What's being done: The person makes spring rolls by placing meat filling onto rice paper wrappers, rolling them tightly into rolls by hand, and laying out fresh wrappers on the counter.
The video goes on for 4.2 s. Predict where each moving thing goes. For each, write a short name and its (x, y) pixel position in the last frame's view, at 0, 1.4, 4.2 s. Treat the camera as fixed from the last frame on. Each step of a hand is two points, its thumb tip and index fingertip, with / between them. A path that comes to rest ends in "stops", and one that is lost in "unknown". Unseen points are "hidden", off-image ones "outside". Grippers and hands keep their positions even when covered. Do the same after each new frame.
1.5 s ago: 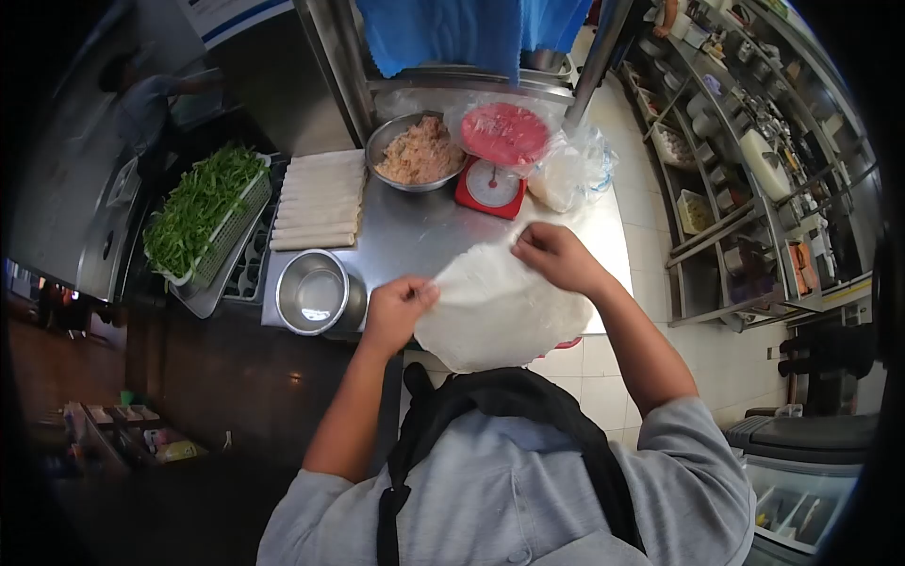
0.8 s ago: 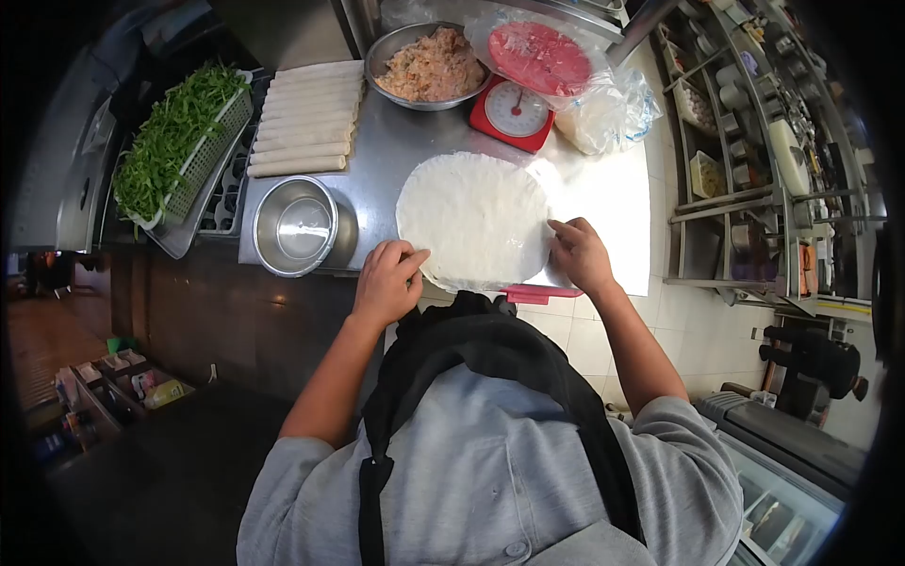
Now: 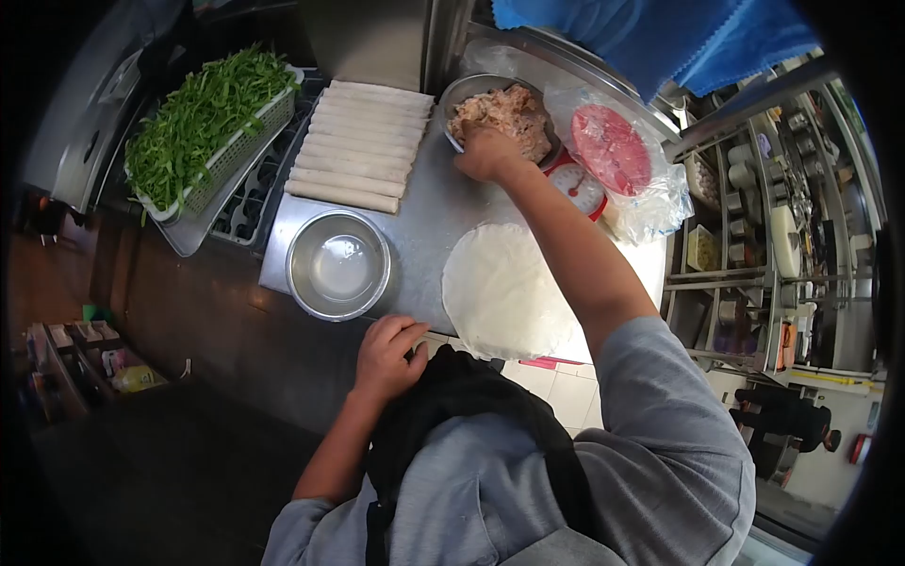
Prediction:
left hand: (423, 345)/(426, 328) (443, 358)/(445, 340) (457, 362)/(461, 347)
right hand: (463, 156)/(467, 127) (607, 126)/(614, 118) (613, 142)/(628, 135)

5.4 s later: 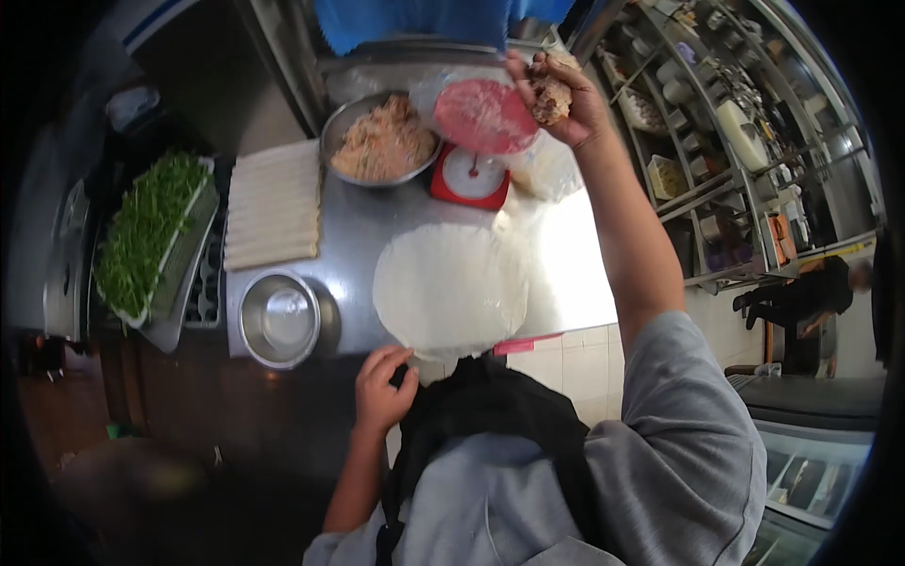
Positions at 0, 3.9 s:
right hand: (558, 50)/(537, 61) (508, 126)/(536, 118)

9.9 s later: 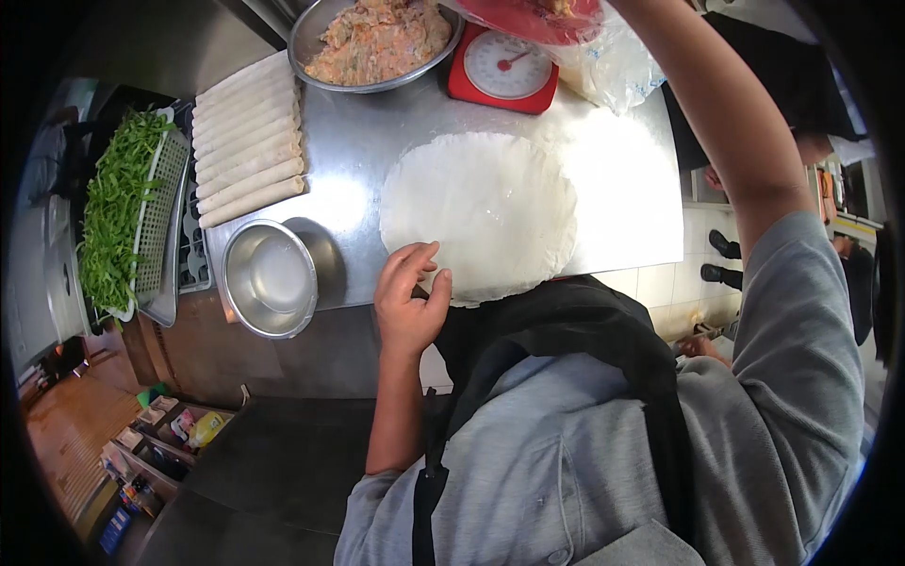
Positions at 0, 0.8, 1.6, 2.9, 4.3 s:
portion of meat filling: (557, 7) outside (464, 252) (503, 247) (530, 246)
left hand: (441, 273)/(435, 246) (478, 233)/(474, 201) (453, 286)/(442, 240) (495, 259)/(490, 237) (521, 259)/(523, 239)
right hand: (510, 1)/outside outside (485, 272)/(465, 232) (510, 272)/(499, 238) (548, 263)/(545, 233)

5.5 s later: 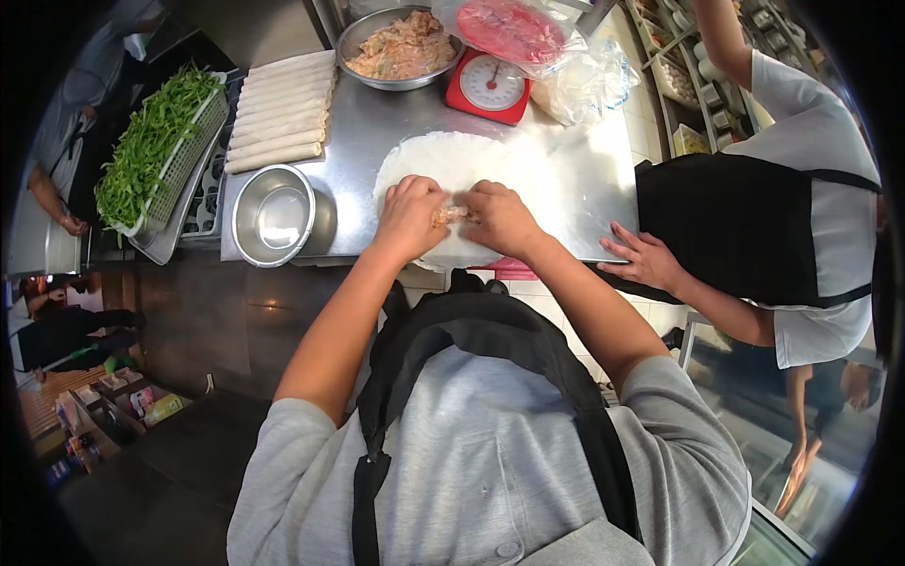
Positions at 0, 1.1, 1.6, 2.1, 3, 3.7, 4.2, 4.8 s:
portion of meat filling: (455, 214) (424, 219) (413, 219) (404, 219) (424, 219) (433, 216) (451, 217) (473, 220)
left hand: (445, 226)/(447, 200) (406, 224)/(407, 208) (395, 227)/(395, 212) (388, 227)/(385, 214) (398, 229)/(400, 209) (398, 228)/(396, 209) (439, 224)/(437, 209) (472, 226)/(471, 211)
right hand: (462, 226)/(458, 213) (431, 224)/(431, 213) (408, 230)/(404, 213) (412, 224)/(411, 217) (419, 229)/(418, 213) (436, 220)/(436, 210) (459, 224)/(456, 210) (489, 227)/(484, 210)

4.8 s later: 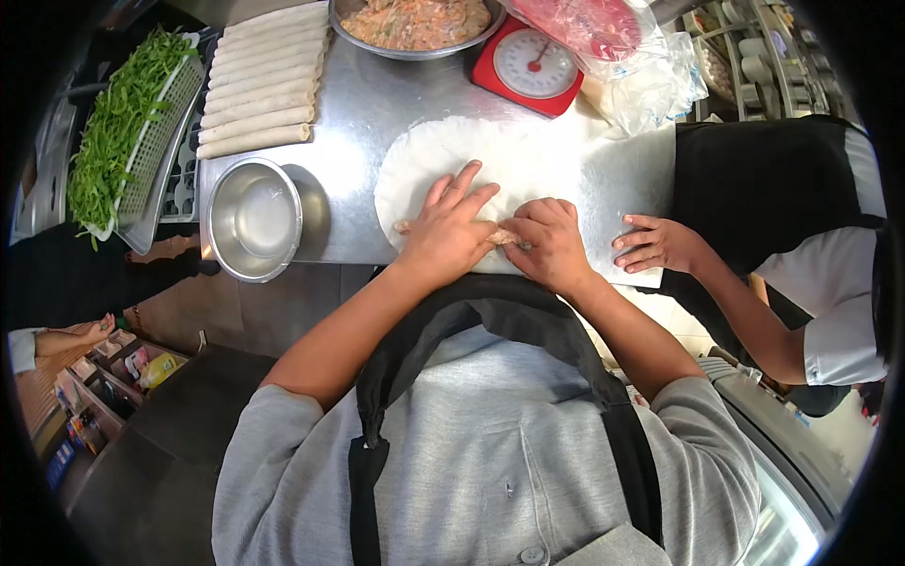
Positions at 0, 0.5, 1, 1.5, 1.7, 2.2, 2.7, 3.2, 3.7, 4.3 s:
portion of meat filling: (492, 236) (493, 234) (491, 233) (467, 231) (467, 231) (473, 231) (476, 231) (477, 232) (474, 233) (461, 230)
left hand: (490, 244)/(491, 226) (495, 242)/(498, 228) (503, 244)/(503, 229) (527, 251)/(529, 223) (533, 248)/(533, 228) (525, 246)/(528, 230) (528, 246)/(530, 224) (539, 244)/(538, 235) (536, 242)/(538, 231) (500, 241)/(505, 220)
right hand: (510, 245)/(507, 227) (526, 251)/(524, 233) (521, 246)/(520, 220) (547, 250)/(547, 231) (549, 253)/(548, 235) (558, 247)/(553, 233) (558, 247)/(554, 227) (554, 250)/(552, 239) (554, 247)/(550, 236) (517, 249)/(518, 228)

